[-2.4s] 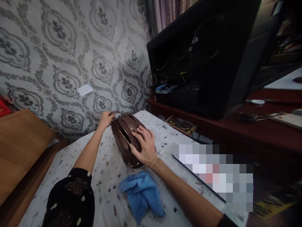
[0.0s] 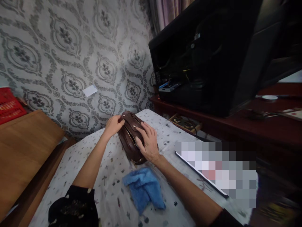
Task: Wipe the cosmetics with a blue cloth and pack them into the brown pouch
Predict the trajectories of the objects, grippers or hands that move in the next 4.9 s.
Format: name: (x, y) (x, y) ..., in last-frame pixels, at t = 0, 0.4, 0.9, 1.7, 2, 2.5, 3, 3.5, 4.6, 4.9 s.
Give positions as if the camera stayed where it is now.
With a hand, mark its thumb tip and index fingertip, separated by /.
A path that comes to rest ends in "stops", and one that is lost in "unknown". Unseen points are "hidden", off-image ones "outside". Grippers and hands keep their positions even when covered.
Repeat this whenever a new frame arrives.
left hand: (124, 121)/(123, 123) (134, 114)/(131, 118) (136, 115)/(133, 120) (127, 126)/(126, 130) (132, 123)/(132, 119) (137, 116)/(136, 120) (135, 121)/(132, 123) (126, 127)/(125, 131) (142, 121)/(139, 125) (137, 123)/(136, 123)
right hand: (136, 137)/(135, 128) (138, 138)/(137, 129) (137, 137)/(137, 127) (135, 139)/(140, 127) (143, 138)/(146, 127) (141, 139)/(141, 129) (140, 140)/(149, 126) (139, 140)/(149, 127) (141, 137)/(151, 126) (140, 139)/(151, 126)

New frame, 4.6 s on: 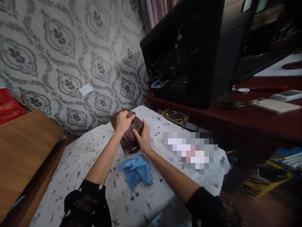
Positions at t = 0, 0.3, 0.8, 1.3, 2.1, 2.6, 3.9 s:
left hand: (133, 114)/(131, 118) (130, 117)/(128, 117) (125, 124)/(121, 128) (132, 119)/(131, 117) (133, 121)/(134, 122) (127, 134)/(130, 134) (130, 140)/(132, 136)
right hand: (134, 129)/(143, 119) (132, 130)/(143, 119) (130, 132)/(142, 119) (136, 131)/(144, 121) (135, 131)/(143, 121) (133, 133)/(142, 121) (135, 132)/(132, 125)

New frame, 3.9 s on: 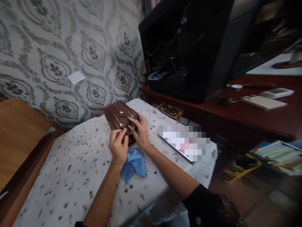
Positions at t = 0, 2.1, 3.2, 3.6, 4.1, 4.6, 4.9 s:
left hand: (124, 133)/(127, 129) (133, 122)/(134, 123) (134, 121)/(134, 123) (133, 120)/(132, 122) (133, 120)/(133, 123) (131, 118)/(132, 121) (134, 120)/(135, 124)
right hand: (130, 125)/(127, 118) (133, 123)/(135, 113) (132, 122)/(134, 110) (131, 122)/(134, 111) (131, 122)/(134, 113) stops

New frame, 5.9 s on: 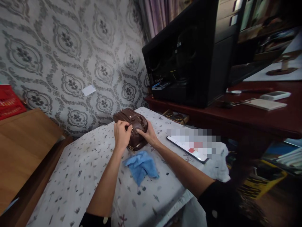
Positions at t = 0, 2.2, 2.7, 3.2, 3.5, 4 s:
left hand: (130, 125)/(130, 125) (132, 128)/(133, 130) (133, 135)/(137, 134) (134, 139)/(138, 137) (143, 135)/(144, 124) (146, 126)/(146, 127)

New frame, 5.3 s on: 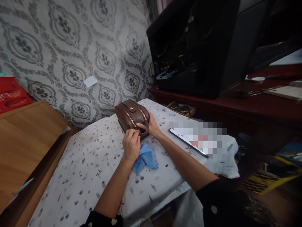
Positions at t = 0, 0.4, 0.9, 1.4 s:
blue cloth: (145, 158) (145, 158) (143, 159) (124, 152)
left hand: (138, 134)/(141, 133) (138, 135)/(140, 132) (141, 143)/(141, 137) (118, 151)/(121, 146)
right hand: (137, 124)/(144, 109) (142, 124)/(144, 116) (147, 140)/(147, 141) (150, 142)/(144, 137)

